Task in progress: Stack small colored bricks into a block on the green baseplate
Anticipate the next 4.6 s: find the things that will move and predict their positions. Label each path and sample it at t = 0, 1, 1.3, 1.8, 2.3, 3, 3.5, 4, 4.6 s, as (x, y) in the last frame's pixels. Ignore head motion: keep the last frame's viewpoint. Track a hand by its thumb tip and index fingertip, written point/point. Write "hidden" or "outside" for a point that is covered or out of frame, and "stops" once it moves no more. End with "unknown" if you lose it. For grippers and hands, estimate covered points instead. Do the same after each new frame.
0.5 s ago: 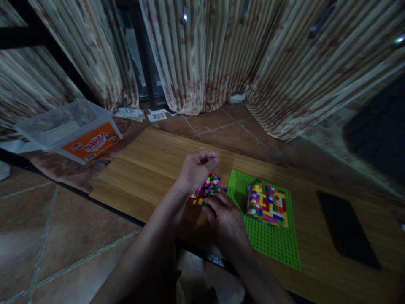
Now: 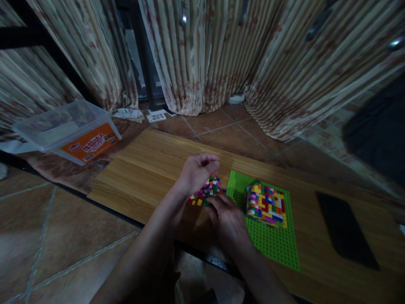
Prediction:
small green brick: (208, 203) (223, 190) (237, 189) (275, 186) (274, 192) (268, 196) hidden hidden hidden
small green brick: hidden hidden hidden hidden hidden hidden (244, 187) (253, 191) (275, 194)
left hand: (220, 165)/(221, 162) (232, 177)/(230, 185) (250, 188)/(243, 196) (248, 183)/(243, 187) (238, 184)/(241, 185) (240, 187)/(239, 188) (244, 186)/(248, 186) (260, 191)/(256, 184) (250, 186)/(249, 182)
right hand: (210, 205)/(204, 204) (228, 194)/(221, 188) (245, 190)/(237, 186) (279, 187)/(275, 182) (276, 193)/(271, 193) (271, 192)/(269, 196) (285, 189)/(281, 188) (257, 194)/(250, 191) (280, 195)/(276, 194)

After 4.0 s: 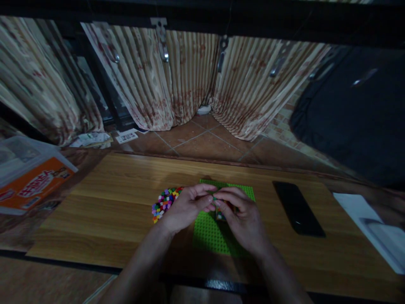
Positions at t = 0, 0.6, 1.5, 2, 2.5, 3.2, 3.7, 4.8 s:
small green brick: (214, 199) (236, 196) hidden hidden hidden hidden hidden hidden
small pink brick: hidden hidden hidden hidden hidden (193, 210) (199, 206) (238, 196)
left hand: (218, 198)/(218, 191) (212, 195)/(213, 190) (218, 206)/(226, 200) (199, 192)/(204, 186) (182, 184)/(187, 179) (185, 187)/(190, 181) (188, 187)/(192, 182) (190, 187)/(195, 182)
right hand: (217, 201)/(211, 199) (239, 196)/(237, 196) (233, 196)/(233, 190) (239, 190)/(241, 184) (195, 210)/(189, 207) (196, 212)/(191, 207) (201, 204)/(194, 200) (240, 198)/(239, 196)

